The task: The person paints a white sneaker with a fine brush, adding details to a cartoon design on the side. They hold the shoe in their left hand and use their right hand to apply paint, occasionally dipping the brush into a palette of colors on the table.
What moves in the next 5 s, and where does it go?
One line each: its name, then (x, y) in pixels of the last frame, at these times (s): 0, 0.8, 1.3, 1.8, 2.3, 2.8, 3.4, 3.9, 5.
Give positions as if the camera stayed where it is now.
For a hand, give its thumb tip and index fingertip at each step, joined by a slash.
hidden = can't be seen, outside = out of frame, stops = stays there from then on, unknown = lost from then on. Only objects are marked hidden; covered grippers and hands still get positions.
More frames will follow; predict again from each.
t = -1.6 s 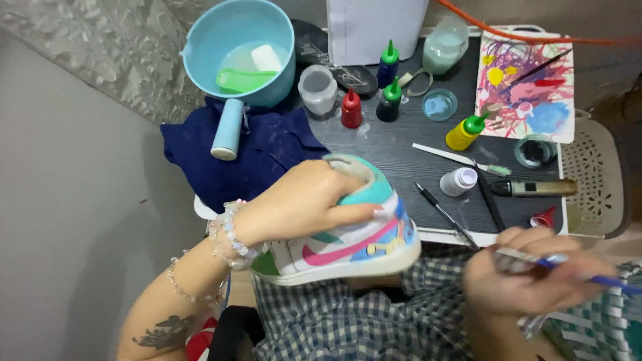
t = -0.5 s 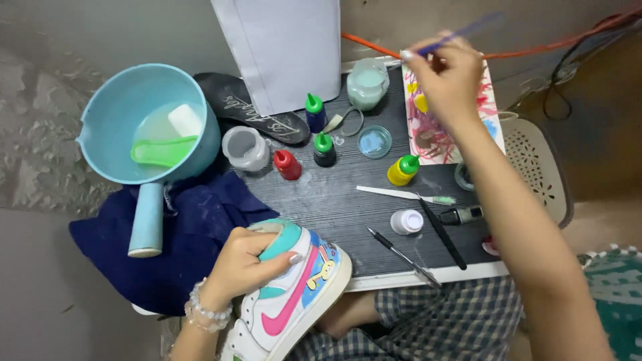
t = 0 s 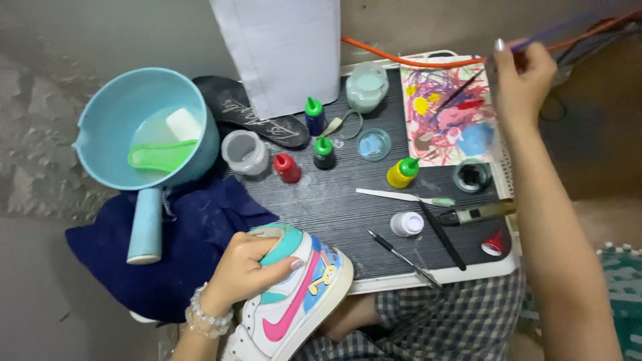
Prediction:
blue fine paintbrush: (537, 40) (544, 72) (546, 68) (467, 297) (394, 326) (395, 324) stops
left hand: (298, 257)/(266, 271) (299, 256)/(275, 270) (302, 255)/(270, 265) (299, 249)/(274, 260) (300, 248)/(272, 260) (303, 248)/(267, 257) stops
right hand: (498, 44)/(501, 56) (510, 79)/(510, 89) (516, 78)/(518, 87) (463, 279)/(457, 281) (359, 314)/(366, 300) (354, 306)/(358, 296) (358, 304)/(358, 299) (362, 304)/(362, 301) (359, 301)/(356, 301)

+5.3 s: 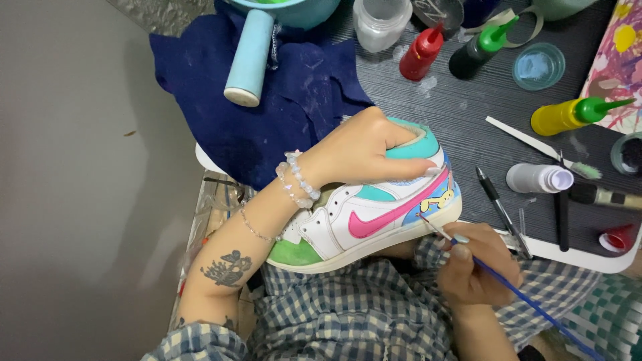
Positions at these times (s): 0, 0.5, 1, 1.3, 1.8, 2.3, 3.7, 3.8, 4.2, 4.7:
blue fine paintbrush: (508, 285) (507, 286) (502, 288) (501, 288) (509, 287) (513, 286) (541, 273) stops
right hand: (464, 248)/(452, 245) (464, 250)/(450, 247) (461, 255)/(453, 251) (458, 253)/(458, 246) (465, 248)/(449, 249) (467, 246)/(449, 242) (489, 234)/(489, 231) (490, 235)/(486, 231) (484, 236)/(478, 232) (487, 240)/(488, 236)

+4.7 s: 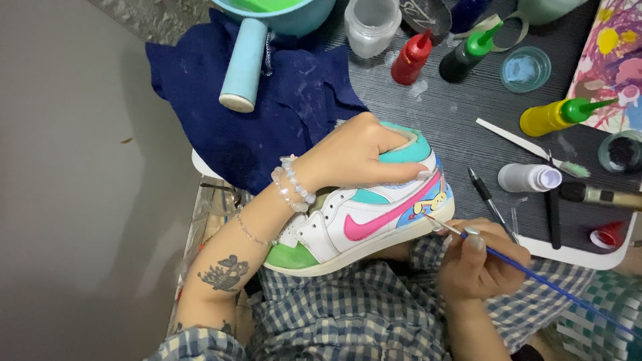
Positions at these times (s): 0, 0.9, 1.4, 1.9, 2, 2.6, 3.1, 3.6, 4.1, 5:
blue fine paintbrush: (530, 273) (527, 274) (528, 273) (531, 268) (532, 265) (499, 287) stops
right hand: (478, 238)/(480, 235) (474, 235)/(474, 229) (476, 234)/(471, 231) (481, 231)/(480, 230) (481, 231)/(481, 229) (450, 250)/(442, 248) (451, 246)/(442, 242) (453, 249)/(447, 243) (452, 248)/(443, 244) (452, 249)/(439, 248)

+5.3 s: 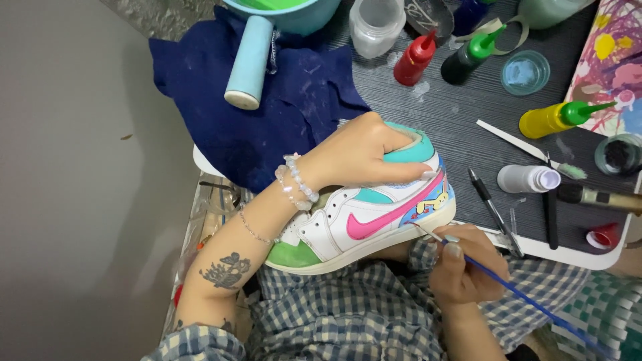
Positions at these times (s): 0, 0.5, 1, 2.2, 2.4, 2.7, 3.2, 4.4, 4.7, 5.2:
white painted sneaker: (366, 213) (367, 213) (369, 214) (380, 213) stops
blue fine paintbrush: (505, 285) (507, 284) (582, 276) outside outside outside outside (551, 229) (548, 224) (544, 221)
left hand: (428, 169)/(374, 157) (426, 169)/(375, 159) (421, 170)/(378, 164) (412, 170)/(374, 169) (412, 170)/(372, 168) (413, 171)/(373, 169) (412, 172)/(376, 171) (424, 174)/(391, 173) stops
right hand: (456, 246)/(443, 246) (452, 247)/(445, 242) (555, 251)/(541, 254) outside outside outside outside (499, 209)/(495, 213) (491, 204)/(488, 207) (485, 201)/(482, 205)

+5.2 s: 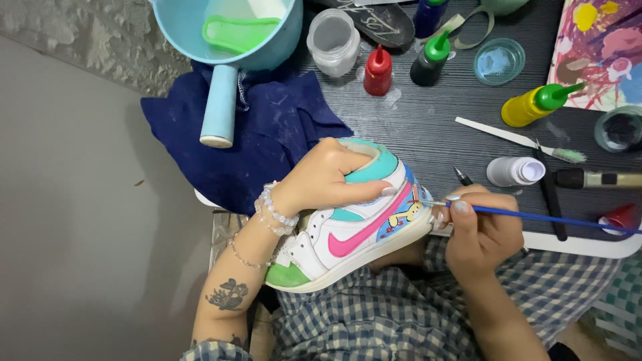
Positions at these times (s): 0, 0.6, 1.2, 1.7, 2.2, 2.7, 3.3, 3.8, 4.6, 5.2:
blue fine paintbrush: (527, 216) (527, 216) (529, 216) (528, 229) (504, 264) (511, 264) (529, 229) (521, 230) (520, 232) (530, 228)
right hand: (464, 201)/(464, 205) (468, 199)/(463, 211) (474, 196)/(463, 212) (473, 203)/(463, 220) (440, 239)/(437, 253) (450, 237)/(442, 234) (477, 210)/(476, 215) (468, 203)/(461, 221) (476, 206)/(466, 224) (471, 199)/(462, 217)

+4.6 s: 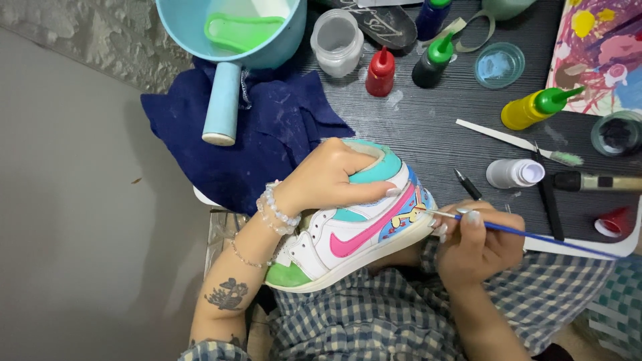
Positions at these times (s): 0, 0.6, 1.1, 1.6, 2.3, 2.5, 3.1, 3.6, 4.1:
blue fine paintbrush: (520, 233) (530, 228) (529, 223) (530, 224) (518, 237) (517, 238) (518, 237) (518, 237) (515, 244)
right hand: (476, 207)/(467, 224) (472, 200)/(463, 217) (468, 192)/(457, 214) (475, 195)/(461, 216) (466, 209)/(459, 226) (463, 209)/(456, 225) (462, 207)/(456, 224) (464, 209)/(456, 224) (458, 214)/(456, 226)

